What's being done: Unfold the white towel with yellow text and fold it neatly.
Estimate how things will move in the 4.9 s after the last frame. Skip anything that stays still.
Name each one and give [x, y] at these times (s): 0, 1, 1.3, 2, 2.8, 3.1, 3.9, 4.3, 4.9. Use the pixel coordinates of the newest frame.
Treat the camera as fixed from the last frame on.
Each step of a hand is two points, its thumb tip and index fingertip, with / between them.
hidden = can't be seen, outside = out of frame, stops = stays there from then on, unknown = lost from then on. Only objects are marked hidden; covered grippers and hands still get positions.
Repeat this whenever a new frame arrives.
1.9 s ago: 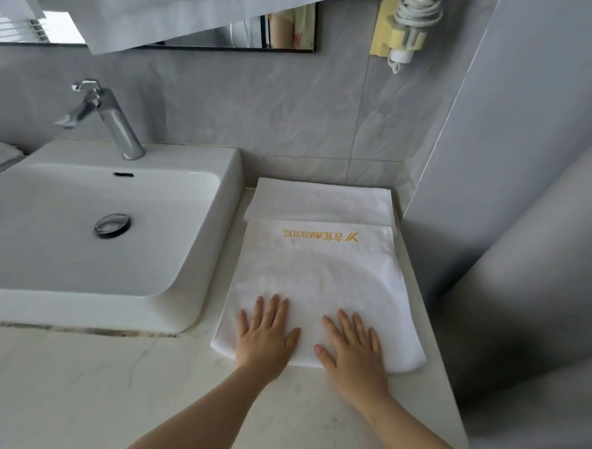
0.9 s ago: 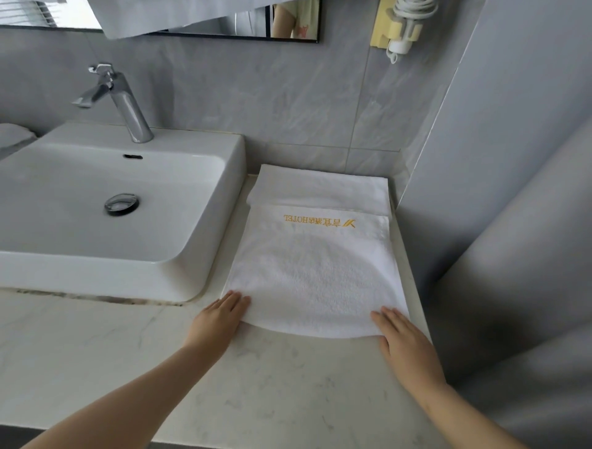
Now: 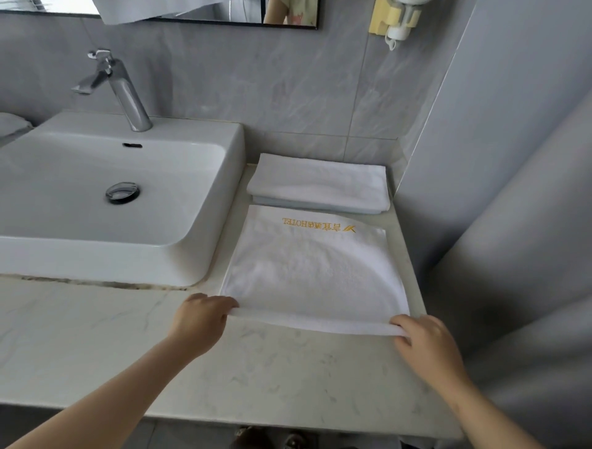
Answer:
white towel with yellow text: [315, 270] [321, 283] [319, 283] [320, 284] [318, 284] [318, 286] [319, 275] [325, 212] [321, 175]
left hand: [220, 302]/[239, 296] [237, 233]/[237, 233] [246, 232]/[244, 234] [248, 234]/[247, 232] [282, 260]/[272, 237] [265, 259]/[251, 237] [263, 238]/[247, 237] [259, 177]/[242, 179] [268, 147]/[257, 157]
right hand: [405, 342]/[397, 338] [405, 260]/[402, 263] [399, 255]/[397, 261] [397, 258]/[401, 257] [356, 267]/[370, 248] [368, 275]/[389, 255] [376, 268]/[389, 273] [384, 203]/[395, 206] [377, 163]/[387, 167]

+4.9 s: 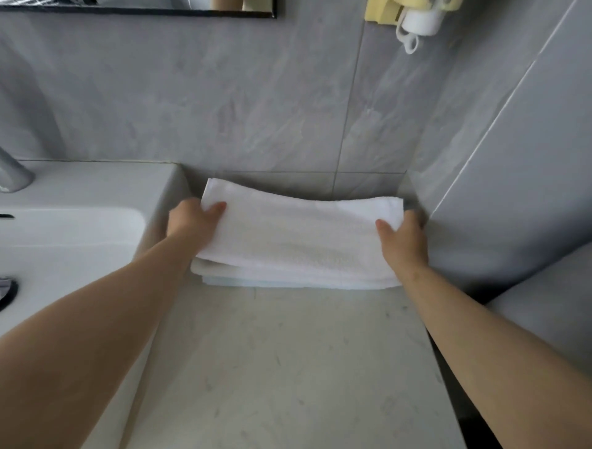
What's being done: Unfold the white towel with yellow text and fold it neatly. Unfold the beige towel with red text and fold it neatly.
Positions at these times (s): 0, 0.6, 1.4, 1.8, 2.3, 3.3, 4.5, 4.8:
white towel with yellow text: [301, 236] [302, 245] [302, 246] [290, 244] stops
left hand: [220, 199]/[206, 211] [225, 223]/[206, 229] [244, 227]/[230, 208] [238, 224]/[232, 201] [42, 178]/[23, 104] unknown
right hand: [381, 217]/[395, 220] [375, 227]/[389, 227] [356, 229]/[379, 212] [326, 221]/[341, 195] [102, 183]/[127, 97] unknown

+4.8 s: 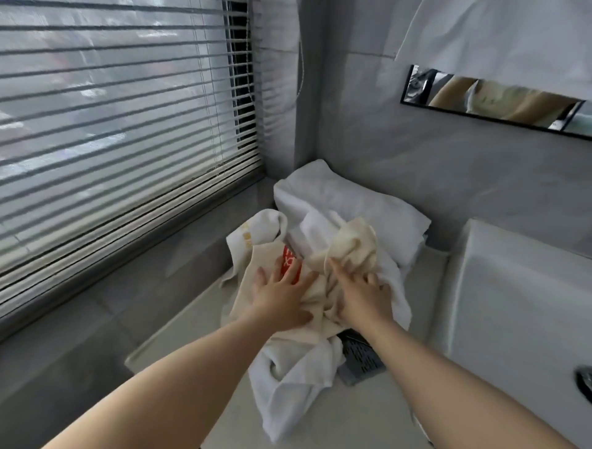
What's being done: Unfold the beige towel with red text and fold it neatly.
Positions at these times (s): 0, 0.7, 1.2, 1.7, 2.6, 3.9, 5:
beige towel with red text: [314, 285] [307, 298] [406, 318] outside outside outside outside
left hand: [309, 310]/[315, 269] [290, 239]/[291, 243] [408, 239]/[413, 247] outside unknown
right hand: [338, 300]/[330, 256] [343, 264]/[346, 268] [502, 295]/[512, 302] outside unknown

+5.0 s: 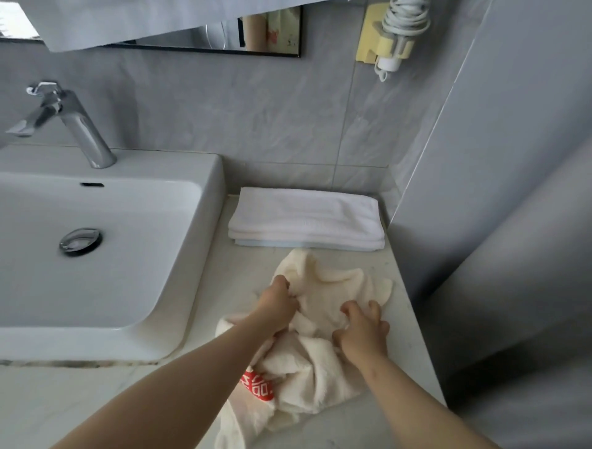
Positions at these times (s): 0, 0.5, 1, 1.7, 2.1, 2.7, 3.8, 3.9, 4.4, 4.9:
beige towel with red text: [307, 344] [292, 328] [297, 290] [293, 274] [289, 288] [297, 290] [309, 337] [306, 333] [299, 327] [298, 322]
left hand: [290, 297]/[288, 292] [266, 278]/[272, 261] [263, 236]/[268, 217] [259, 269]/[252, 257] [255, 367]/[260, 321] [300, 317]/[282, 322] [275, 324]/[264, 319] [276, 324]/[261, 315] [260, 319]/[264, 289] [269, 339]/[272, 310]
right hand: [338, 330]/[338, 311] [338, 304]/[360, 278] [358, 256]/[353, 234] [285, 302]/[276, 277] [242, 371]/[251, 317] [311, 294]/[302, 297] [370, 343]/[376, 322] [343, 335]/[342, 307] [314, 329]/[309, 308] [300, 354]/[307, 358]

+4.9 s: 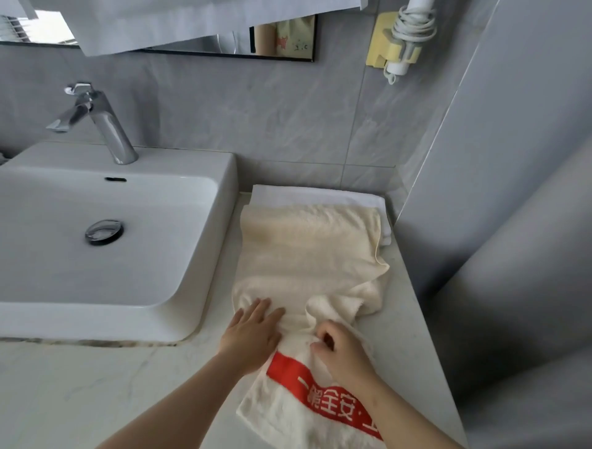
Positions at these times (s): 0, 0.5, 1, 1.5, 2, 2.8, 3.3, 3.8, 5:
beige towel with red text: [308, 310] [318, 322] [312, 322] [301, 331] [298, 339] [321, 398] [329, 426] outside [314, 331]
left hand: [281, 325]/[284, 299] [270, 317]/[275, 296] [294, 365]/[293, 352] [256, 330]/[274, 312] [312, 389]/[314, 366] outside [211, 428]/[215, 410] outside [236, 237]/[242, 235]
right hand: [310, 340]/[317, 343] [401, 344]/[422, 335] [333, 364]/[341, 335] [359, 345]/[357, 349] [367, 382]/[365, 376] outside outside outside [435, 262]/[417, 271]

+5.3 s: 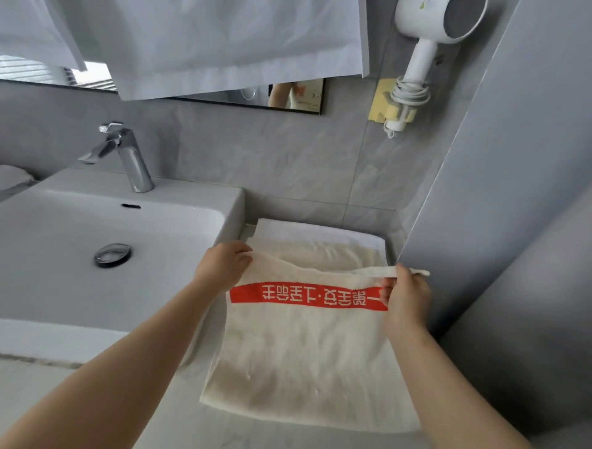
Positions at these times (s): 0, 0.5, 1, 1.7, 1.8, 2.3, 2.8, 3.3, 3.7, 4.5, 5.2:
beige towel with red text: [313, 338] [313, 317] [310, 310] [311, 310] [311, 309] [312, 306] [317, 313] [323, 319] [322, 317] [328, 328] [313, 338]
left hand: [247, 248]/[249, 249] [256, 230]/[260, 234] [258, 243]/[261, 243] [263, 239]/[261, 239] [263, 239]/[262, 239] [260, 241]/[257, 242] [239, 241]/[236, 239] [238, 230]/[230, 231] [231, 220]/[224, 222] [208, 226]/[210, 219] [236, 242]/[240, 243]
right hand: [401, 265]/[389, 274] [379, 241]/[373, 250] [346, 254]/[350, 248] [355, 255]/[359, 258] [354, 256]/[359, 258] [369, 246]/[369, 248] [401, 243]/[405, 247] [429, 247]/[437, 251] [433, 238]/[450, 239] [434, 233]/[441, 244] [400, 267]/[402, 269]

